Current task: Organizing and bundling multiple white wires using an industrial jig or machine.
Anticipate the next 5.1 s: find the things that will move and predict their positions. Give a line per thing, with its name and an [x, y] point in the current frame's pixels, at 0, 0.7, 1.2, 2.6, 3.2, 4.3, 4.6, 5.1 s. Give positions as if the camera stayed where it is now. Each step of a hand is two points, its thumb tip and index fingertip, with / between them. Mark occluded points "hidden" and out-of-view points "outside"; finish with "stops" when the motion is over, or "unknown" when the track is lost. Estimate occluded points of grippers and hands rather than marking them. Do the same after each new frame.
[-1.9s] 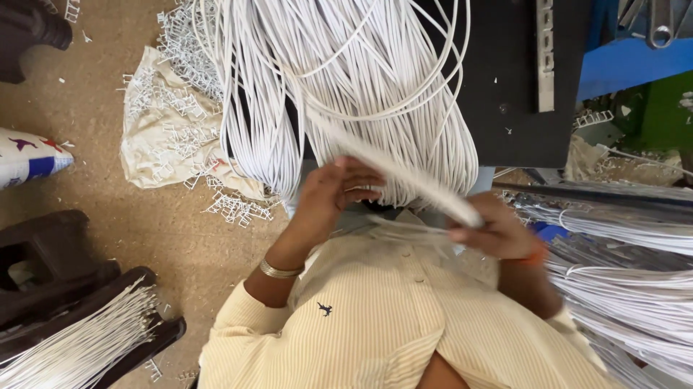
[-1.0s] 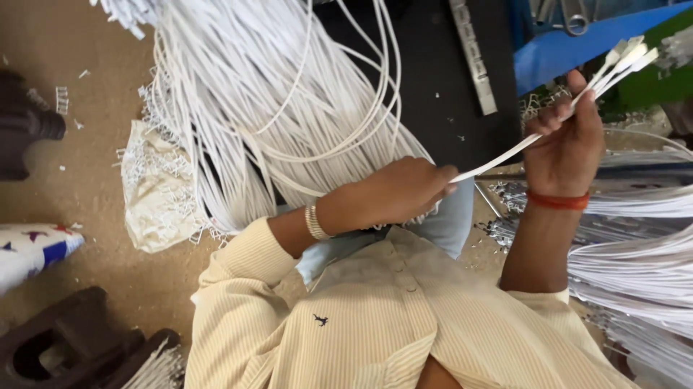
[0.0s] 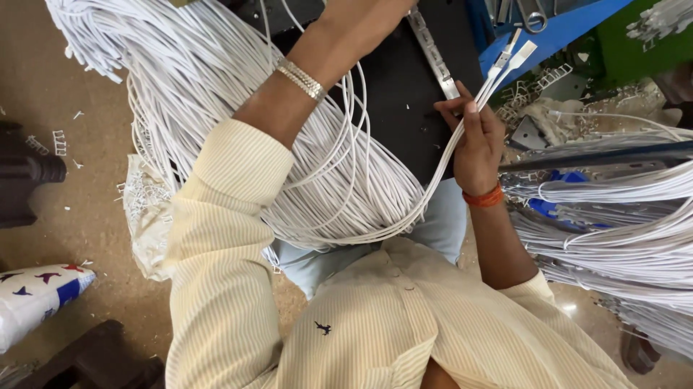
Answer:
bunch of white USB cables: [424, 197] [426, 191] [429, 192] [384, 183] [387, 186] [368, 180] [363, 183] [363, 183]
slotted metal jig bar: [430, 49] [430, 54] [431, 48] [437, 53] hidden [438, 56] [420, 50] [401, 54]
left hand: outside/[401, 13] [473, 58]/[444, 52] outside/[414, 9] [442, 13]/[441, 9] [479, 58]/[463, 50] [444, 40]/[439, 43] [405, 58]/[396, 34] outside
right hand: [473, 104]/[448, 102] [469, 103]/[446, 93] [478, 100]/[450, 92] [485, 97]/[454, 86] [477, 100]/[450, 88] [471, 98]/[451, 83] [439, 107]/[449, 82] [414, 110]/[419, 91]

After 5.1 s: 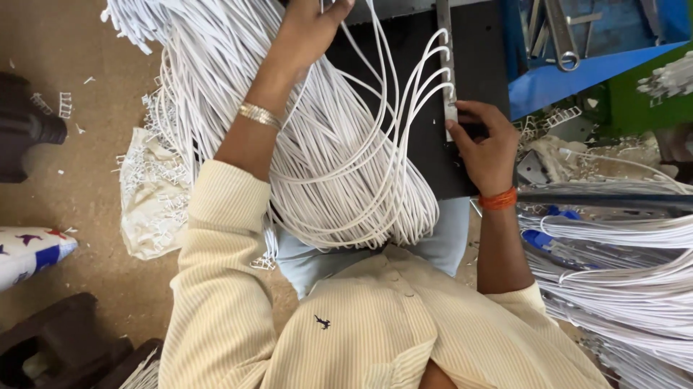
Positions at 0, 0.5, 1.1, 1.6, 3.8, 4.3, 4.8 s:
bunch of white USB cables: [368, 140] [378, 143] [385, 153] [382, 159] [397, 150] [401, 145] [397, 139]
slotted metal jig bar: [447, 67] [445, 67] [444, 70] [445, 70] [419, 72] stops

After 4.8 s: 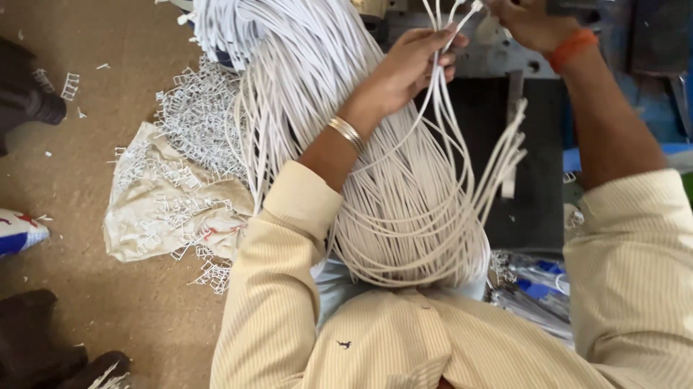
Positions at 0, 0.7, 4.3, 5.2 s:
bunch of white USB cables: [455, 189] [289, 305] hidden hidden
slotted metal jig bar: hidden [505, 131] [574, 125] [522, 149]
left hand: [452, 30]/[467, 49] [176, 299]/[208, 306] [415, 31]/[412, 33] [334, 251]/[337, 241]

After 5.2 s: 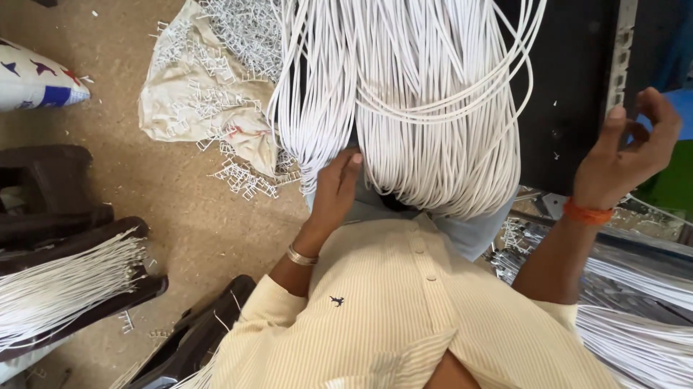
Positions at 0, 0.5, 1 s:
bunch of white USB cables: hidden [352, 139] [382, 162]
left hand: [357, 157]/[362, 150] [358, 164]/[349, 156] [379, 167]/[395, 156]
right hand: [620, 112]/[643, 98] [504, 150]/[512, 139] [376, 232]/[373, 194]

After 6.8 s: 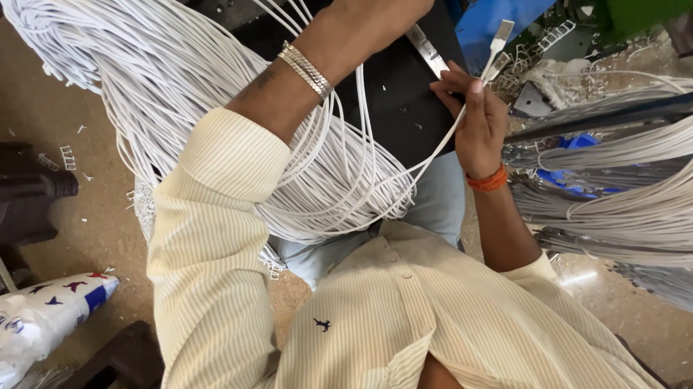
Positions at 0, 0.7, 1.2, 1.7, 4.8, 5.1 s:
bunch of white USB cables: [395, 189] [372, 176] [369, 179] [374, 179] [332, 186] [332, 186]
slotted metal jig bar: [417, 38] [424, 41] [433, 55] [431, 56] [393, 23] [399, 31]
right hand: [480, 83]/[448, 73] [484, 82]/[452, 68] [483, 84]/[450, 70] [476, 85]/[447, 68] [414, 92]/[417, 80] [426, 111]/[430, 85]

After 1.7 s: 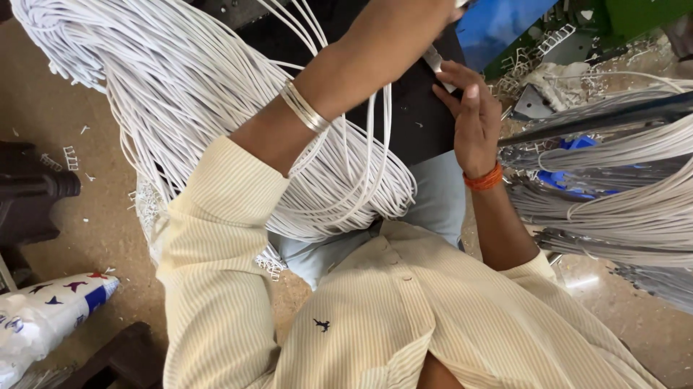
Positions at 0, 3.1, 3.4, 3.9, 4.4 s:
bunch of white USB cables: [374, 178] [331, 186] stops
slotted metal jig bar: [431, 56] [393, 24] [398, 32] stops
left hand: [457, 9]/[454, 10] outside [196, 293]/[216, 267] [313, 212]/[307, 201] [319, 257]/[321, 258]
right hand: [475, 85]/[446, 69] [414, 93]/[417, 81] [426, 112]/[429, 86] [442, 143]/[428, 99] [423, 141]/[447, 57]

